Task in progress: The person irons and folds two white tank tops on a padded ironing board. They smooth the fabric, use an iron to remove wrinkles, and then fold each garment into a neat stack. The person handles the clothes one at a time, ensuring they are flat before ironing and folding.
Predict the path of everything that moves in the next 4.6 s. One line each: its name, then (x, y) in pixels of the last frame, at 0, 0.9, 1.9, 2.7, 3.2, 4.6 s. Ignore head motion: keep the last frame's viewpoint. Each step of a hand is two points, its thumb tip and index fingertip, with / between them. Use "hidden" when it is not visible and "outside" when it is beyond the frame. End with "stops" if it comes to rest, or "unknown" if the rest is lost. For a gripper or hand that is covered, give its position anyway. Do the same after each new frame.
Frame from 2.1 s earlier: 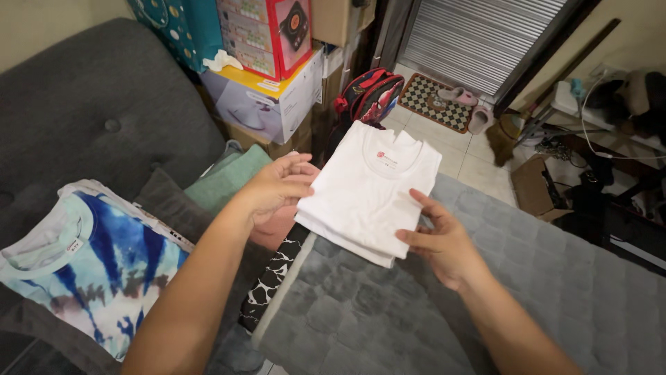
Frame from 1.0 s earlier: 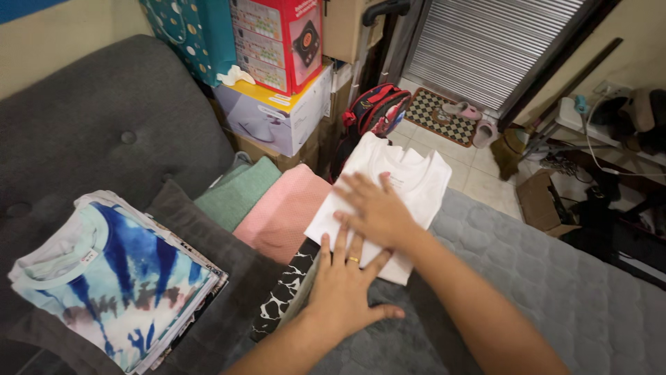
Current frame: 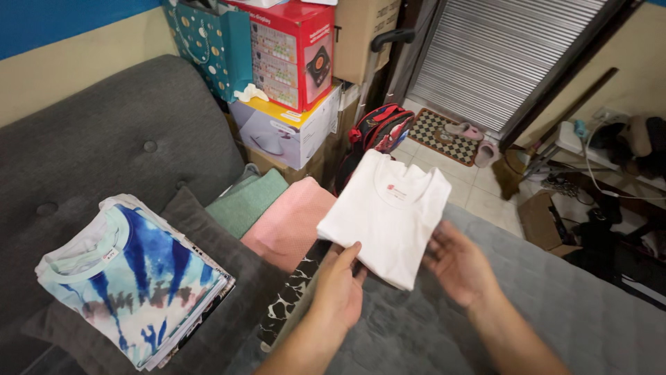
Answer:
folded white tank top with red label: (387, 217) (372, 195) stops
cream white tank top: hidden hidden outside outside outside (569, 276)
left hand: (359, 244)/(351, 226) (388, 283)/(355, 251) outside outside outside (664, 345)/outside
right hand: (447, 224)/(430, 220) (487, 308)/(475, 276) outside outside unknown

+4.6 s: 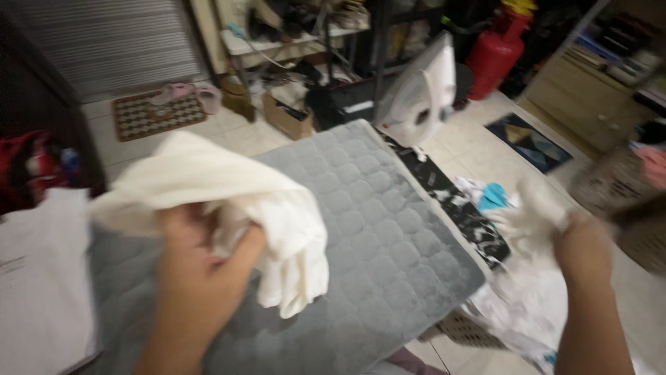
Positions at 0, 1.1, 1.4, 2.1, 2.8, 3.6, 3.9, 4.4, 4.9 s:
cream white tank top: (234, 203) (311, 248) (299, 259) (292, 263) (272, 234) (255, 220) (229, 212) (226, 214) (210, 175)
left hand: (260, 227)/(216, 171) (181, 218)/(146, 195) (217, 228)/(205, 232) (248, 201)/(245, 193) (215, 196)/(221, 171) (224, 187)/(243, 176) (170, 183)/(209, 160) (205, 184)/(227, 167) (23, 203)/(50, 179)
right hand: (561, 231)/(570, 214) (342, 145)/(328, 123) (281, 197)/(273, 182) (270, 179)/(263, 170) (281, 191)/(264, 168) (287, 203)/(268, 168) (277, 190)/(266, 167) (262, 194)/(250, 181) (339, 87)/(321, 99)

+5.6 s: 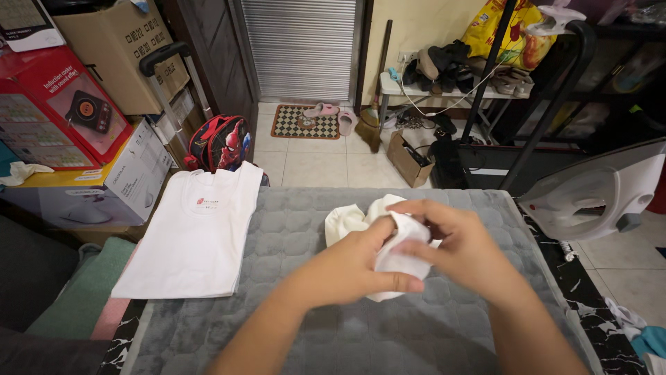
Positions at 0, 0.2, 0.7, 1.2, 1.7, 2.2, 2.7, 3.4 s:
cream white tank top: (385, 234) (423, 230) (433, 230) (361, 207) (373, 240) (384, 277) (379, 281) (384, 275)
left hand: (410, 273)/(412, 232) (371, 233)/(373, 200) (267, 189)/(269, 169) (274, 160)/(264, 136) (415, 360)/(427, 350) (326, 307)/(324, 291) (300, 307)/(287, 303) (291, 308)/(290, 282)
right hand: (411, 243)/(404, 209) (476, 201)/(475, 186) (605, 183)/(635, 163) (495, 123)/(500, 108) (512, 166)/(509, 164) (467, 334)/(471, 331) outside outside

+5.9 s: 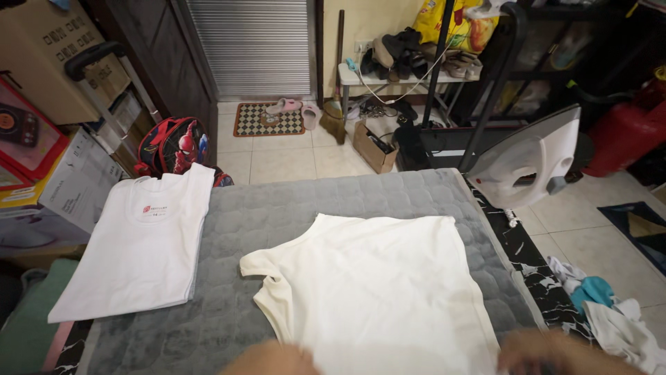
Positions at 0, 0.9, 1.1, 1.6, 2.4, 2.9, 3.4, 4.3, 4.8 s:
cream white tank top: (380, 292) (389, 274) (389, 270) (375, 264) (376, 260) (368, 255) stops
left hand: (304, 374)/(302, 371) (326, 194)/(320, 189) (327, 192)/(322, 185) (306, 216)/(303, 200) (255, 226)/(251, 212) (255, 224)/(249, 216) (253, 231)/(252, 222) (264, 223)/(250, 218) (228, 231)/(225, 220)
right hand: (518, 352)/(513, 342) (453, 180)/(458, 183) (438, 178)/(447, 180) (381, 217)/(386, 195) (283, 311)/(260, 290) (266, 311)/(253, 304) (267, 221)/(276, 223) (267, 207)/(268, 200) (275, 223)/(274, 212)

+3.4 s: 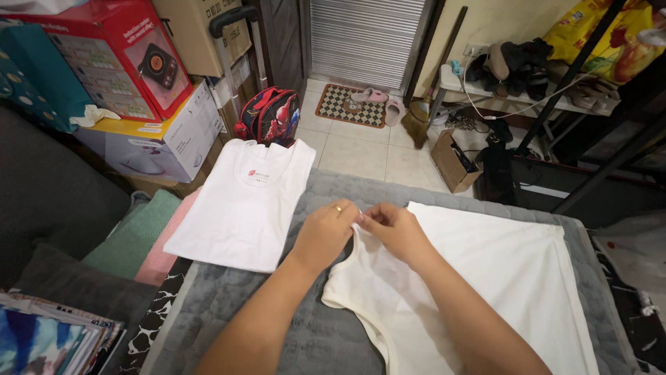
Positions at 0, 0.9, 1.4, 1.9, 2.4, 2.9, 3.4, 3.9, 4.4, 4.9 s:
cream white tank top: (463, 286) (458, 288) (457, 289) (461, 298) (462, 300) (457, 296) (466, 303) (469, 305) (465, 304) (464, 301)
left hand: (349, 225)/(353, 217) (361, 220)/(347, 210) (320, 216)/(320, 205) (341, 275)/(322, 271) (336, 280)/(319, 275) (333, 282)/(322, 274) (323, 288)/(329, 261) (351, 307)/(350, 282) outside/(405, 366) outside
right hand: (361, 218)/(366, 221) (367, 205)/(367, 197) (367, 221)/(368, 210) (368, 220)/(367, 210) (368, 221)/(367, 212) (374, 330)/(383, 316) (392, 352)/(391, 333) (447, 363)/(446, 340) outside outside

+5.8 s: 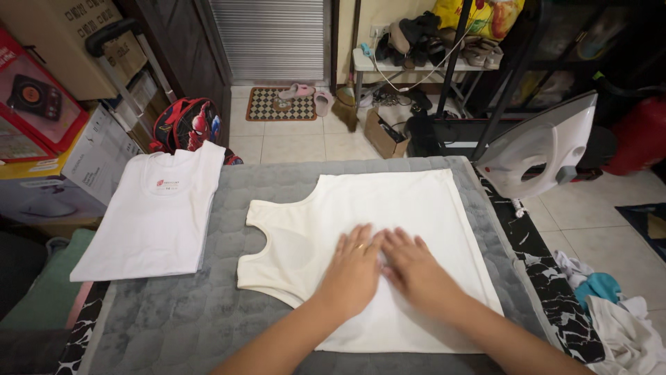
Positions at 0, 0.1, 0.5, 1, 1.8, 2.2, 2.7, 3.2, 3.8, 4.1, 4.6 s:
white and grey iron: (541, 151) (541, 151) (541, 151) (541, 151) (541, 151) (547, 152) (424, 223) (311, 221) (408, 223) (375, 193) (451, 201)
left hand: (380, 261)/(379, 232) (371, 261)/(363, 230) (316, 260)/(298, 229) (342, 236)/(336, 210) (289, 213)/(284, 198) (269, 210)/(263, 198) (265, 208)/(260, 198) (259, 207)/(254, 198) (286, 218)/(284, 203) (312, 244)/(305, 215) (305, 254)/(300, 222)
right hand: (388, 269)/(385, 236) (382, 270)/(383, 233) (406, 266)/(422, 223) (396, 241)/(406, 207) (494, 189)/(517, 178) (546, 160)/(565, 162) (406, 219)/(425, 203) (289, 216)/(315, 199) (379, 201)/(410, 201) (348, 166)/(379, 167) (428, 168)/(461, 165)

